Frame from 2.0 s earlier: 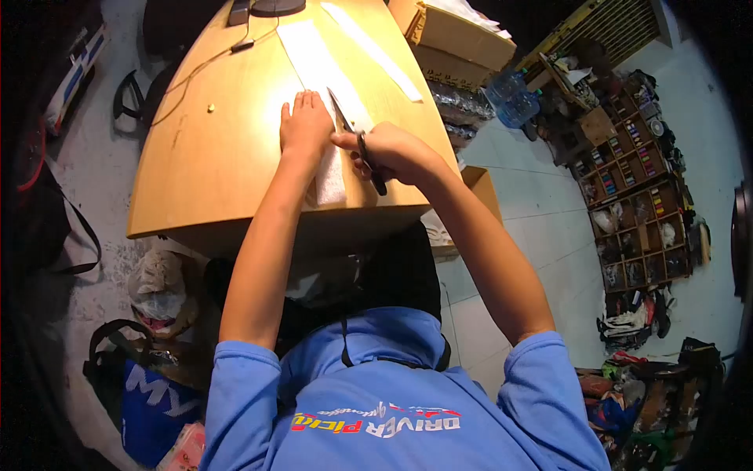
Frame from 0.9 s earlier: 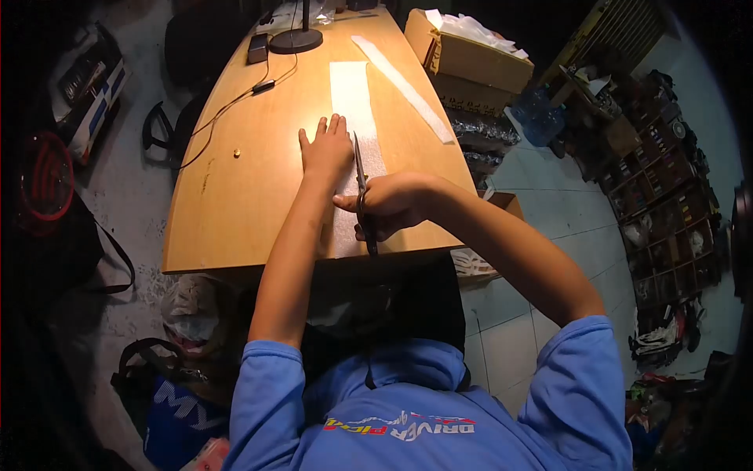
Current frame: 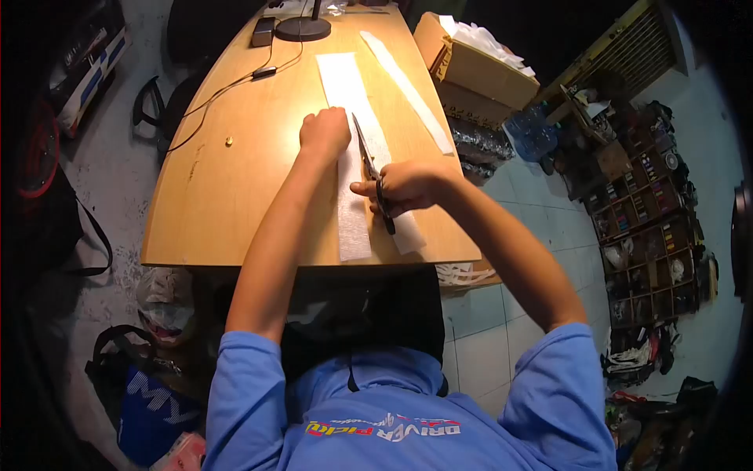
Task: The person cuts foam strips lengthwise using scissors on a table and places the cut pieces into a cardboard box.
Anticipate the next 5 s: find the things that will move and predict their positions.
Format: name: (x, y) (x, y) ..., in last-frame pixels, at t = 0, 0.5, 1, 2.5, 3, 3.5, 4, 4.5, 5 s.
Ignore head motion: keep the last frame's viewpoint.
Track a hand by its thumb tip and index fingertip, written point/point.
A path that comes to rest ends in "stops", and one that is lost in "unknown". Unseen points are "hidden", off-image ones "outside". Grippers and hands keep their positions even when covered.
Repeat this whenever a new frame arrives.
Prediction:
black-handled scissors: (373, 170) (370, 162) (366, 141) (360, 150) (364, 134) (362, 157) (356, 140) (362, 129) (362, 149)
white foam strip: (352, 135) (347, 146) (347, 148) (333, 192) (335, 201) (337, 221) (341, 222) (344, 221) (333, 229)
left hand: (339, 131)/(338, 122) (341, 104)/(335, 90) (341, 103)/(336, 90) (335, 110)/(335, 96) (334, 105)/(333, 97) (335, 109)/(334, 97) (334, 108)/(334, 95) (332, 109)/(333, 95) (340, 110)/(340, 96)
right hand: (349, 187)/(370, 202) (344, 172)/(370, 201) (341, 148)/(361, 174) (337, 157)/(356, 181) (346, 146)/(364, 165) (341, 171)/(362, 196) (335, 151)/(354, 171) (346, 144)/(363, 158) (344, 162)/(359, 184)

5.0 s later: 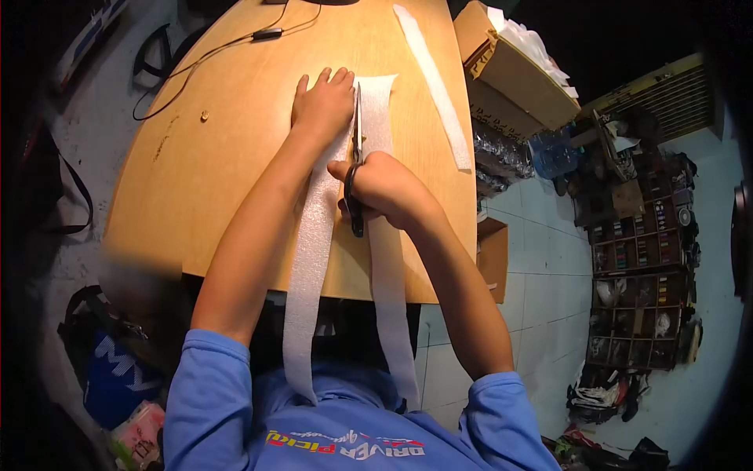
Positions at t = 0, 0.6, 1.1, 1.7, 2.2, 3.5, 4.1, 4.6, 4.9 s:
black-handled scissors: (356, 153) (365, 137) (368, 125) (483, 184) (493, 256) (313, 294) (284, 283) (374, 303) (494, 322)
white foam strip: (314, 230) (323, 233) (325, 231) (326, 218) (325, 234) (205, 237) (197, 243) (172, 156) (333, 126)
left hand: (345, 92)/(349, 75) (348, 89)/(350, 75) (347, 91)/(350, 75) (329, 65)/(328, 57) (291, 334)/(279, 337) (175, 286)/(171, 244) (161, 297)/(161, 252) (176, 181)/(175, 137) (347, 127)/(325, 110)
right hand: (331, 166)/(346, 197) (342, 156)/(358, 173) (345, 143)/(365, 158) (497, 191)/(475, 210) (466, 282)/(489, 268) (322, 341)/(337, 343) (293, 325)/(315, 328) (424, 367)/(379, 356) (524, 358)/(473, 347)

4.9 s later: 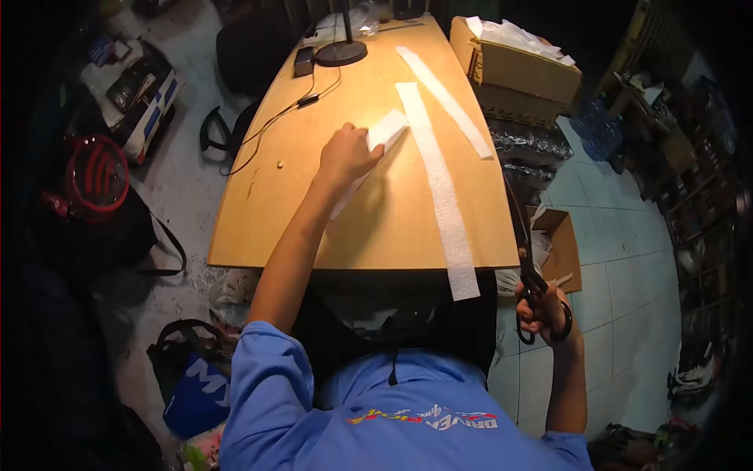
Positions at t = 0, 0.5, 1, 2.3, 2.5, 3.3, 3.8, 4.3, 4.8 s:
black-handled scissors: (527, 261) (520, 246) (392, 168) (391, 181) stops
white foam strip: (372, 151) (364, 146) (287, 189) (563, 36) (560, 24) (551, 49) hidden hidden hidden
white foam strip: (438, 177) (438, 177) (438, 177) (438, 177) (438, 177) (438, 177) (438, 177) (454, 142) (332, 199)
left hand: (380, 147)/(363, 141) (366, 158)/(351, 150) (296, 200)/(277, 173) (362, 177)/(364, 144) (351, 176)/(354, 157) (353, 177)/(354, 155) (343, 174)/(344, 154) (342, 131)/(347, 127) (318, 109)/(324, 108)
right hand: (558, 283)/(519, 293) (511, 286)/(527, 259) (405, 200)/(411, 182) (579, 45)/(577, 48) (575, 38)/(571, 39) (563, 49)/(569, 62) (431, 157)/(453, 153) (435, 83)/(437, 91) (400, 209)/(405, 193)

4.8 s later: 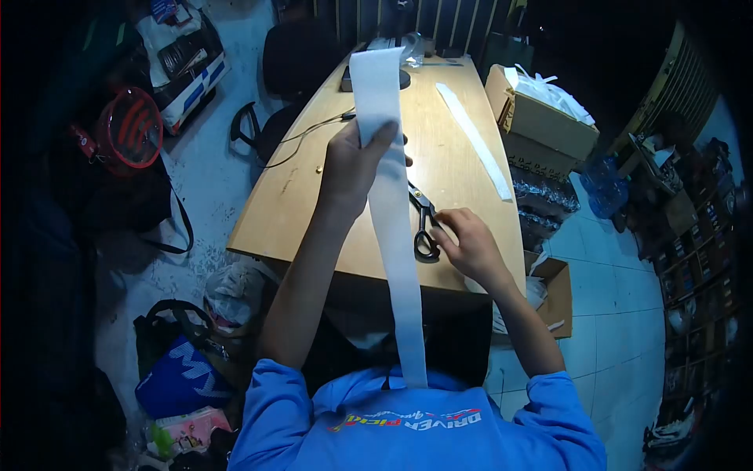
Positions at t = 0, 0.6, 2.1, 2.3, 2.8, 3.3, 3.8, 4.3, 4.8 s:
black-handled scissors: (424, 210) (429, 206) (480, 167) (446, 156) (476, 193) (603, 314) (444, 226) (510, 153) (446, 283)
white foam strip: (389, 206) (367, 189) (331, 207) (324, 219) (339, 231) (416, 244) (411, 244) (400, 203) (389, 191)
left hand: (395, 126)/(396, 127) (360, 67)/(364, 63) (298, 107)/(314, 108) (298, 142)/(308, 137) (329, 177)/(338, 174) (411, 151)/(419, 147) (331, 167)/(338, 162) (380, 207)/(380, 209) (366, 201)/(368, 204)
right hand: (436, 229)/(441, 216) (429, 224)/(439, 229) (468, 214)/(487, 199) (440, 189)/(460, 184) (483, 227)/(492, 214) (581, 334)/(589, 330) (452, 274)/(454, 255) (493, 176)/(510, 159) (453, 316)/(439, 316)

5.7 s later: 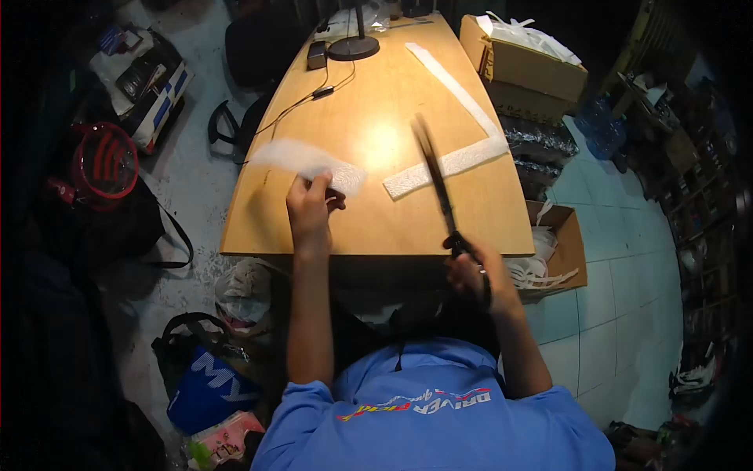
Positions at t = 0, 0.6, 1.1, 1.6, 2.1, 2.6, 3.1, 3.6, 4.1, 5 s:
black-handled scissors: (451, 221) (551, 256) (520, 213) (444, 153) (429, 162) stops
white foam strip: (308, 164) (455, 153) (441, 163) (351, 126) (400, 116) (450, 128) (534, 37) (551, 28) hidden hidden
narrow white foam strip: (459, 94) (459, 94) (459, 94) (459, 94) (459, 94) (459, 94) (459, 94) (459, 94) (459, 94) (433, 119)
left hand: (327, 175)/(330, 170) (434, 165)/(423, 151) (421, 186)/(413, 174) (330, 172)/(322, 157) (370, 149)/(363, 136) (423, 143)/(419, 128) (417, 89)/(415, 51) (354, 132)/(347, 113) (355, 133)/(344, 110) (363, 119)/(357, 100)
right hand: (456, 254)/(447, 247) (561, 270)/(538, 271) (509, 239)/(517, 238) (458, 188)/(468, 176) (439, 197)/(453, 179) (515, 192)/(528, 176) (546, 52)/(551, 40) (555, 33)/(565, 37) (531, 20)/(532, 22) (489, 151)/(496, 142)

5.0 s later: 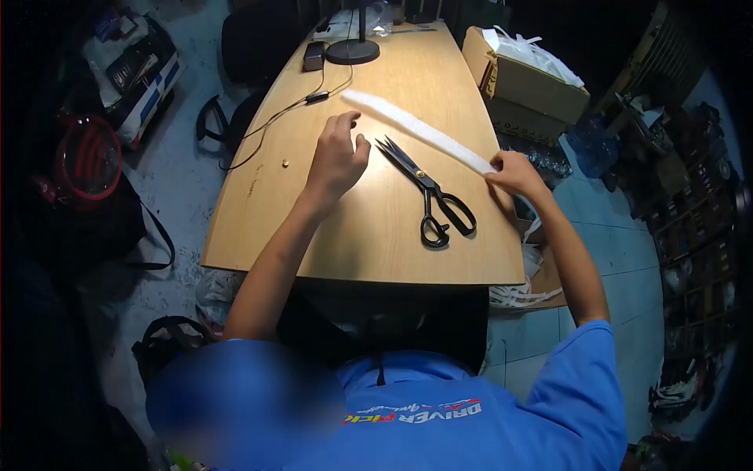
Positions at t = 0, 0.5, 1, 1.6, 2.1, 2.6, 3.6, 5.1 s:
black-handled scissors: (426, 183) (426, 183) (425, 182) (446, 246) (442, 250) (438, 239) (431, 238) (503, 255)
narrow white foam strip: (429, 134) (409, 144) (405, 150) (391, 167) (398, 181) (397, 181) (366, 168) (421, 135)
left hand: (360, 135)/(356, 113) (367, 152)/(369, 122) (353, 183)/(361, 162) (357, 190)/(362, 169) (358, 203)/(365, 181) (356, 205)/(364, 182) (337, 186)/(339, 166) (444, 118)/(421, 112)
right hand: (487, 175)/(494, 164) (477, 159)/(470, 151) (430, 235)/(450, 200) (458, 275)/(455, 269) (454, 264)/(447, 281) (443, 251)/(442, 270) (438, 248)/(429, 254) (504, 289)/(510, 260)

